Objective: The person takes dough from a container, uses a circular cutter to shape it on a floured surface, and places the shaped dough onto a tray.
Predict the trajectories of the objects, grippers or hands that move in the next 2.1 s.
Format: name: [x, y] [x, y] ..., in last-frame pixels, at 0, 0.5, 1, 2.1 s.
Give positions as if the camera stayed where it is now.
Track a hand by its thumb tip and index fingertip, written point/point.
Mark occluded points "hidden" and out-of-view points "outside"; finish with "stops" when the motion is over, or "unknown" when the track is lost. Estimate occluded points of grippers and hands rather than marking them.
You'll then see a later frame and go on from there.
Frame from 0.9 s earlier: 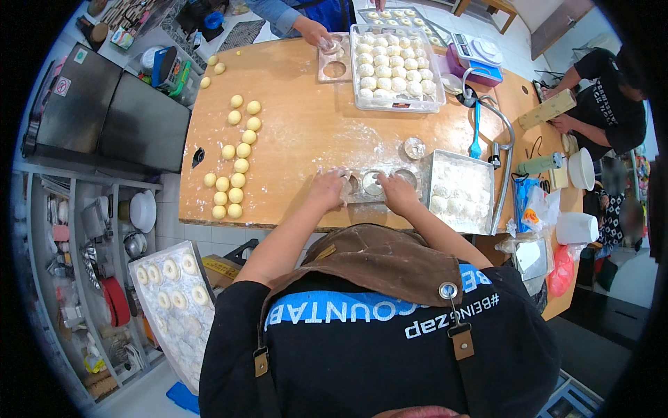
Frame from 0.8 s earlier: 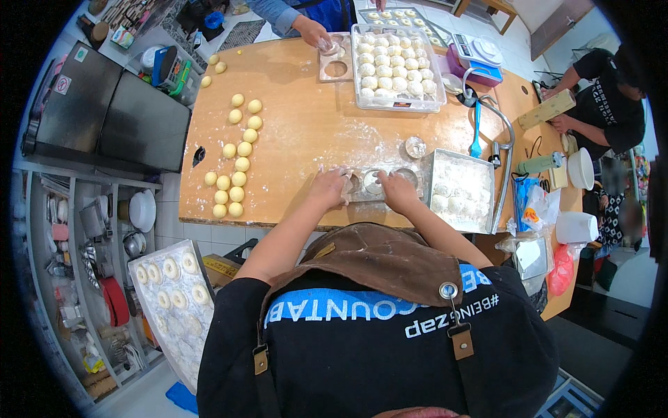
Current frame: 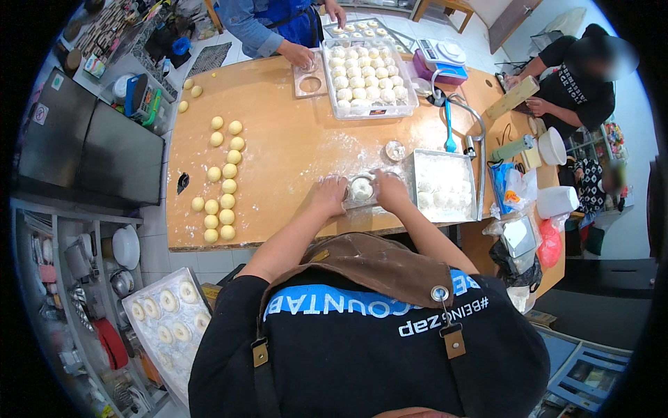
floured three-hole mold board: [361, 190] [323, 181] [303, 189] [304, 187]
left hand: [345, 211]/[340, 187] [315, 214]/[300, 190] [301, 219]/[284, 196] [328, 202]/[306, 178]
right hand: [377, 188]/[376, 177] [388, 173]/[386, 166] [371, 192]/[367, 182] [365, 190]/[362, 182]

